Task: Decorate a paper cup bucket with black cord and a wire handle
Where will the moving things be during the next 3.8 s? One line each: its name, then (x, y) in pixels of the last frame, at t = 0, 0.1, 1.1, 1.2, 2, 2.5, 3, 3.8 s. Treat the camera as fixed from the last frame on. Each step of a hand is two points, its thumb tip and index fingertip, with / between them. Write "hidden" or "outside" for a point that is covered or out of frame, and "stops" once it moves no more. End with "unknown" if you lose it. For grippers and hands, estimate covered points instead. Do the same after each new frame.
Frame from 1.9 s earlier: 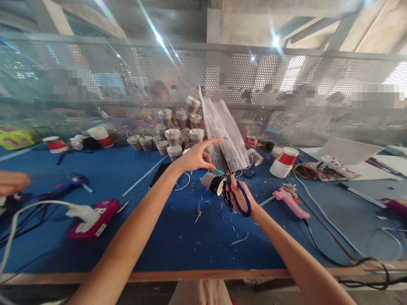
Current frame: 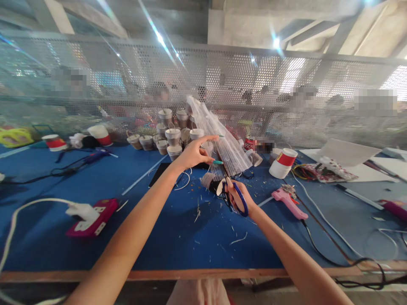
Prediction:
translucent white ribbed sheet: (221, 140) (222, 141) (224, 146) (226, 147) (227, 151) (225, 153) (230, 154) (231, 155)
left hand: (214, 162)/(219, 138) (215, 163)/(220, 139) (219, 168)/(226, 144) (220, 169)/(227, 145) (222, 164)/(225, 142) (220, 162)/(224, 142) (222, 166)/(227, 146) (218, 167)/(225, 146)

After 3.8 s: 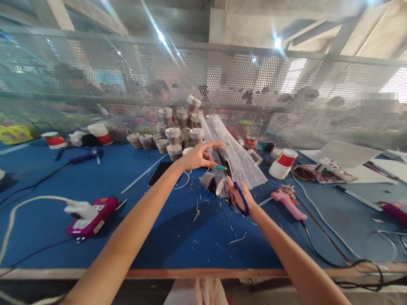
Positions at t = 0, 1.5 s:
translucent white ribbed sheet: (231, 155) (227, 165)

